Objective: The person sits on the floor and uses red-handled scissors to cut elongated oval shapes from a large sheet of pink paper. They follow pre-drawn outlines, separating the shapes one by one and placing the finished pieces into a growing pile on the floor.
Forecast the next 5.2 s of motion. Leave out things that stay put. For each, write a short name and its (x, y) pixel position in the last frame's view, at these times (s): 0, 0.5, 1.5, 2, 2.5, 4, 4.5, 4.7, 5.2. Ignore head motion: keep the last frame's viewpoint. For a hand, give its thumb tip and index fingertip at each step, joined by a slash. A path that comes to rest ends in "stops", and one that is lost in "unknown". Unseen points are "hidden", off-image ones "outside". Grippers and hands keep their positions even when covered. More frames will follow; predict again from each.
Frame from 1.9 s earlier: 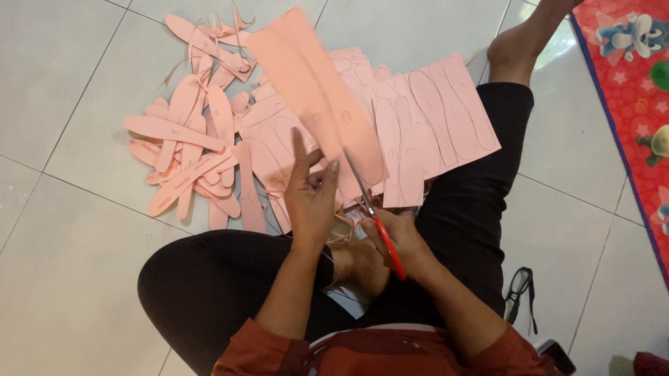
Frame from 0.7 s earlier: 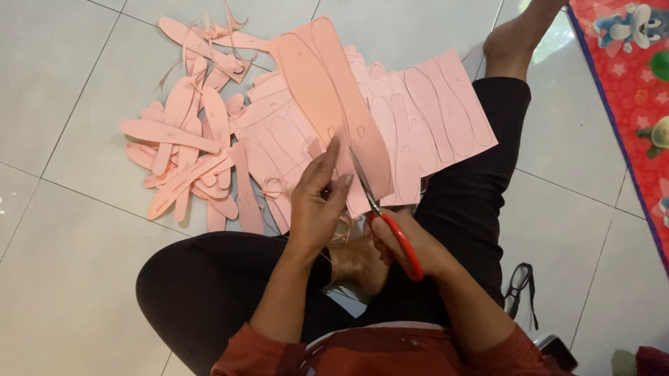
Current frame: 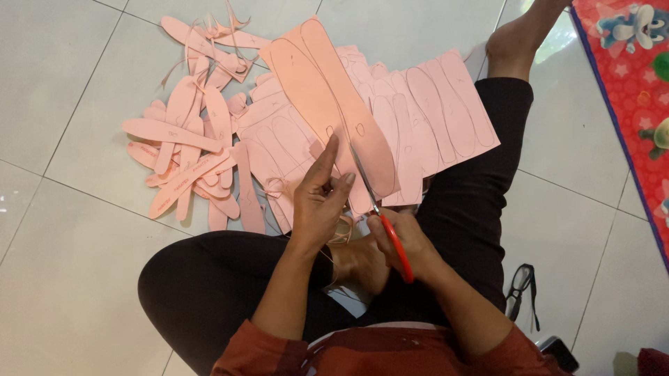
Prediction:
pink paper with oval outline: (328, 120) (325, 127) (326, 131) (325, 135) (341, 147) (340, 149) (338, 157) (347, 169) (353, 177)
left hand: (354, 177)/(336, 136) (344, 171)/(327, 138) (337, 162)/(326, 133) (337, 169)/(322, 132) (353, 177)/(341, 141) (353, 174)/(340, 141) (344, 162)/(329, 131) (355, 174)/(342, 142) (359, 179)/(348, 146)
right hand: (370, 218)/(377, 240) (368, 218)/(375, 240) (367, 219)/(377, 242) (381, 235)/(377, 252) (367, 228)/(361, 213) (366, 233)/(359, 210) (372, 235)/(366, 228) (370, 223)/(363, 211) (370, 227)/(366, 217)

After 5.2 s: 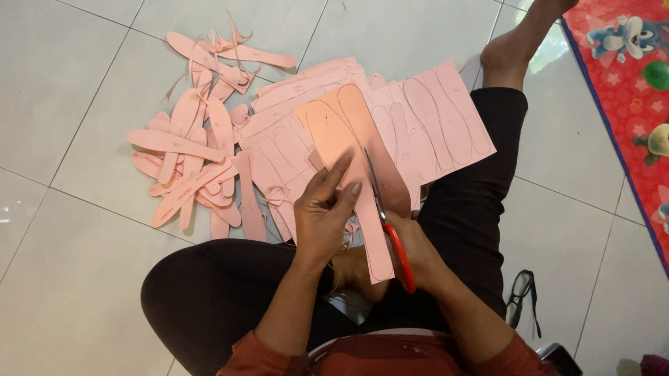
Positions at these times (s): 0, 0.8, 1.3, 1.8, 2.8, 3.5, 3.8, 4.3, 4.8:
red-handled scissors: (385, 221) (379, 227) (384, 219) (383, 220) (387, 217) (390, 218) (390, 213) (393, 212) (396, 208)
pink paper with oval outline: (353, 185) (347, 191) (361, 208) (361, 208) (358, 219) (359, 222) (360, 228) (359, 230) (355, 237)
left hand: (359, 187)/(347, 155) (344, 176)/(328, 142) (362, 192)/(354, 159) (363, 191)/(350, 153) (356, 190)/(344, 150) (360, 195)/(350, 156) (366, 201)/(358, 161) (366, 201)/(362, 164) (365, 213)/(366, 177)
right hand: (370, 234)/(366, 224) (371, 239)/(369, 240) (377, 232)/(366, 219) (381, 234)/(378, 245) (378, 229)/(376, 231) (381, 226)/(376, 229) (383, 226)/(378, 229) (385, 222)/(380, 227) (387, 214)/(377, 222)

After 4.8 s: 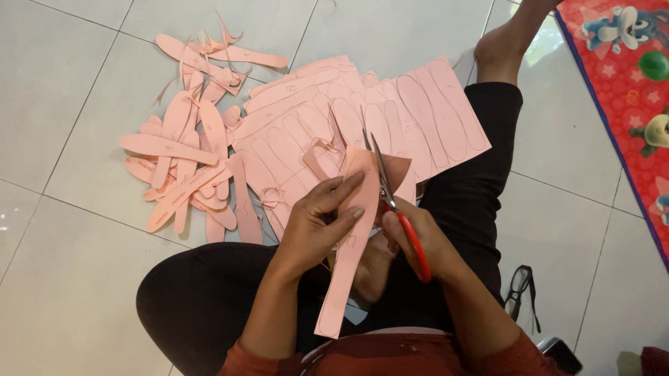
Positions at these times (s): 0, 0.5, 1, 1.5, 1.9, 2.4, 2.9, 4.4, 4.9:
red-handled scissors: (392, 207) (391, 208) (391, 183) (388, 186) (389, 187) (390, 194) (371, 209) (376, 214) (377, 215)
pink paper with oval outline: (351, 237) (347, 240) (332, 196) (332, 217) (330, 215) (316, 209) (280, 214) (267, 185) (273, 172)
pink paper offcut strip: hidden hidden (401, 155) (397, 163) (398, 166) (396, 175) (364, 190) hidden hidden
left hand: (361, 212)/(361, 176) (360, 216)/(362, 181) (370, 200)/(381, 196) (354, 194)/(371, 201) (353, 195)/(367, 198) (344, 189)/(362, 186) (342, 183)/(346, 177) (339, 181)/(335, 170) (351, 180)/(353, 180)
right hand: (384, 213)/(374, 221) (384, 214)/(376, 225) (389, 183)/(370, 208) (387, 190)/(366, 205) (391, 190)/(369, 208) (392, 193)/(372, 215) (367, 215)/(358, 232) (374, 224)/(371, 241) (369, 221)/(358, 212)

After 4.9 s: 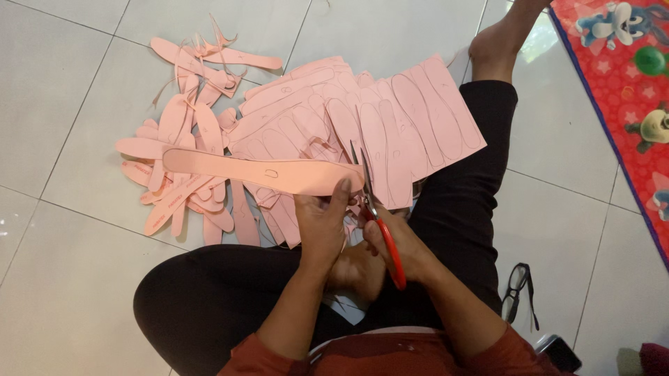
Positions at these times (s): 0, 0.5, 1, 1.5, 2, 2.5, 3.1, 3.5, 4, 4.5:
pink paper with oval outline: (270, 173) (267, 158) (267, 151) (268, 147) (297, 132) (293, 132) (297, 132) (297, 131) (320, 138) (327, 139)
pink paper offcut strip: hidden hidden (347, 207) (349, 206) (351, 206) (349, 207) (352, 208) (351, 209) (325, 180) (327, 181)
left hand: (348, 180)/(349, 181) (341, 179)/(339, 176) (336, 184)/(332, 180) (337, 187)/(331, 180) (340, 178)/(316, 153) (336, 176)/(313, 152) (339, 177)/(313, 151) (336, 176)/(314, 153) (343, 184)/(334, 162) (348, 184)/(338, 163)
right hand: (366, 221)/(355, 212) (368, 227)/(368, 236) (371, 232)/(380, 246) (369, 233)/(379, 247) (365, 230)/(366, 227) (368, 235)/(369, 227) (365, 230)/(377, 240) (367, 228)/(375, 240) (367, 227)/(366, 215) (372, 226)/(377, 234)

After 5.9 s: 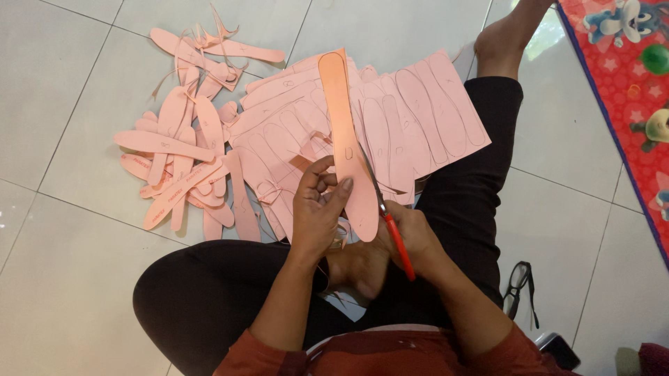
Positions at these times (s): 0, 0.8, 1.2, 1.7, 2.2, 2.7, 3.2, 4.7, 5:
red-handled scissors: (386, 214) (385, 220) (386, 219) (388, 230) (378, 198) (377, 200) (376, 202) (381, 219) (382, 222)
pink paper with oval outline: (347, 150) (354, 179) (353, 179) (349, 182) (367, 207) (363, 205) (362, 204) (353, 202) (354, 202)
pink paper offcut strip: (334, 180) (338, 183) (337, 182) (341, 182) (342, 192) stops
right hand: (377, 223)/(377, 219) (366, 223)/(365, 201) (367, 229)/(364, 206) (366, 226)/(363, 211) (364, 227)/(362, 184) (368, 229)/(367, 211) (366, 233)/(361, 192) (370, 235)/(362, 192) (365, 241)/(357, 213)

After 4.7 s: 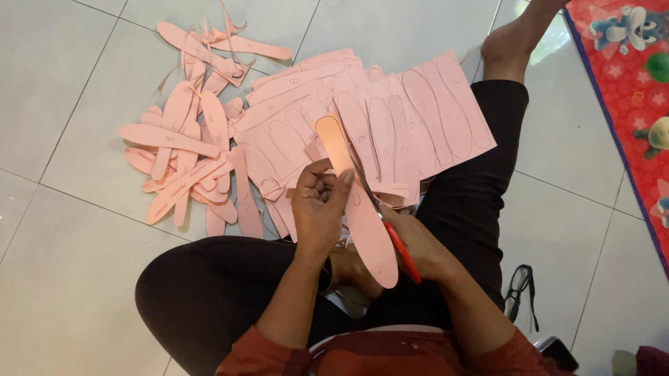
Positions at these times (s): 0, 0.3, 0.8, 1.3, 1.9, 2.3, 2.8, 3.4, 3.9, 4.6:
red-handled scissors: (384, 219) (384, 223) (380, 215) (378, 225) (380, 197) (379, 195) (377, 195) (389, 210) stops
pink paper with oval outline: (356, 202) (357, 202) (357, 199) (351, 205) (376, 222) (376, 221) (373, 216) (388, 246) (386, 248) (377, 259)
pink paper offcut strip: (347, 191) (347, 191) (349, 188) (362, 189) (348, 182) stops
left hand: (348, 174)/(341, 165) (350, 175)/(342, 166) (349, 173)/(342, 163) (337, 163)/(338, 165) (364, 181)/(360, 161) (363, 178)/(363, 163) (355, 173)/(355, 159) (365, 185)/(361, 170) (365, 184)/(362, 171) (367, 183)/(368, 187)
right hand: (372, 235)/(365, 192) (367, 241)/(360, 213) (364, 238)/(364, 220) (364, 242)/(360, 223) (369, 231)/(368, 200) (369, 232)/(369, 213) (374, 230)/(373, 222) (373, 232)/(372, 198) (376, 224)/(376, 214) (370, 228)/(371, 202)

